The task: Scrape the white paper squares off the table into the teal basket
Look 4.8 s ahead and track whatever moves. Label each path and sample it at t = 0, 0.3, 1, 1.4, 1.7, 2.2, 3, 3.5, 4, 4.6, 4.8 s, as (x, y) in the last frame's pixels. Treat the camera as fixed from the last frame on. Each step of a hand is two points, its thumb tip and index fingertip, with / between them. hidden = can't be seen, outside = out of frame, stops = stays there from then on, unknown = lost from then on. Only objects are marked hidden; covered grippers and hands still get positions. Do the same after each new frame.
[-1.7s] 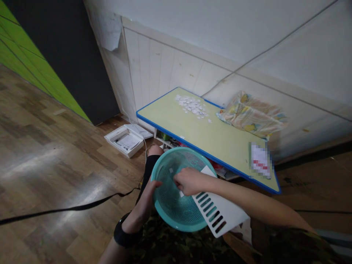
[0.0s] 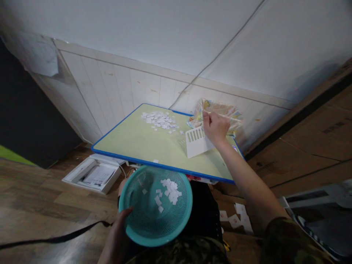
teal plastic basket: (156, 203) (154, 202) (150, 198) (151, 198) (152, 201) (155, 201) (157, 203) (159, 204) (164, 204) (168, 203) (169, 203)
white slotted plastic scraper: (199, 141) (195, 143) (173, 150) (175, 151) (190, 141) (196, 146) (199, 130) (211, 135) (215, 138) (208, 149) (213, 147)
white paper square: hidden hidden hidden hidden hidden hidden hidden (194, 141) (194, 144) (190, 151) (188, 153)
right hand: (205, 114)/(208, 121) (198, 124)/(205, 131) (177, 127)/(185, 134) (179, 128)/(188, 135) (197, 122)/(205, 128) (204, 146)/(204, 137) (203, 128)/(205, 128) (216, 132)/(219, 130) (220, 134)/(223, 133) (213, 146)/(216, 146) (218, 145)/(221, 145)

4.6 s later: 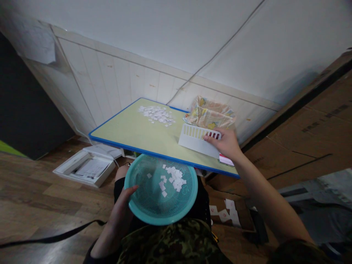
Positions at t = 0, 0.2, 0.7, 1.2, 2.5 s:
white slotted plastic scraper: (200, 139) (205, 137) (199, 152) (198, 152) (195, 158)
white paper square: (184, 141) (182, 143) (173, 156) (172, 158) hidden
right hand: (204, 136)/(208, 137) (209, 136)/(212, 136) (206, 149)/(209, 150) (204, 149)/(208, 151) (202, 158)/(203, 158)

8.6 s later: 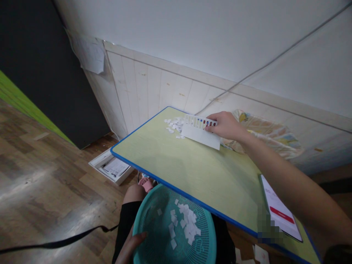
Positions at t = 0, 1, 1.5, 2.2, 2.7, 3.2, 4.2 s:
white slotted plastic scraper: (201, 131) (208, 138) (212, 145) (222, 145) (220, 151) (218, 157) (227, 197)
white paper square: (182, 137) (185, 143) (186, 150) (196, 153) (193, 159) (189, 167) hidden
right hand: (207, 128)/(204, 126) (215, 135)/(209, 131) (218, 141)/(211, 138) (227, 142)/(221, 139) unknown

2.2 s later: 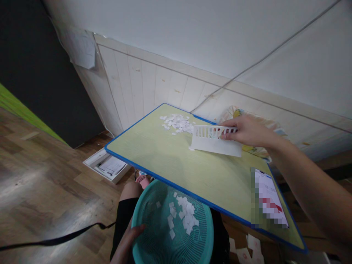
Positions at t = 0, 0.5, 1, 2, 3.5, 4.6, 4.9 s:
teal plastic basket: (173, 224) (173, 224) (167, 221) (167, 225) hidden (166, 231) (165, 223)
white slotted plastic scraper: (216, 140) (214, 145) (212, 151) (220, 187) (218, 188) (213, 135) (208, 131)
white paper square: (191, 148) (188, 154) (185, 161) hidden hidden hidden hidden
white paper square: hidden hidden hidden (193, 158) (179, 193) hidden hidden
left hand: (145, 217)/(147, 203) (147, 219)/(148, 202) (141, 213)/(143, 200) (140, 215)/(140, 197) unknown

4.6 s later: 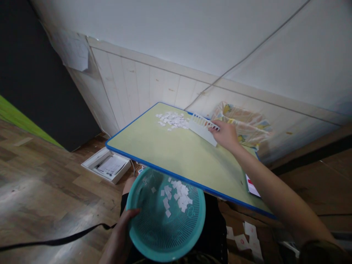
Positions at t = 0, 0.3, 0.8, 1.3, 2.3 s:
white slotted plastic scraper: (204, 128) (200, 125) (197, 126) (197, 128) (211, 130)
right hand: (211, 128)/(210, 123) (207, 124)/(205, 120) (204, 126)/(202, 121) (204, 128)/(201, 124) (218, 129)/(216, 124)

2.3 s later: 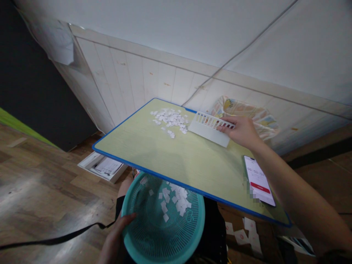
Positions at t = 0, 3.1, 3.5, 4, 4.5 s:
white slotted plastic scraper: (211, 128) (214, 154) (212, 157) (211, 151) (211, 146)
white paper square: hidden (180, 165) (180, 171) (180, 167) (182, 155)
right hand: (218, 128)/(216, 122) (222, 150)/(215, 145) (221, 153)/(214, 148) (219, 148)/(215, 141) (220, 144)/(216, 135)

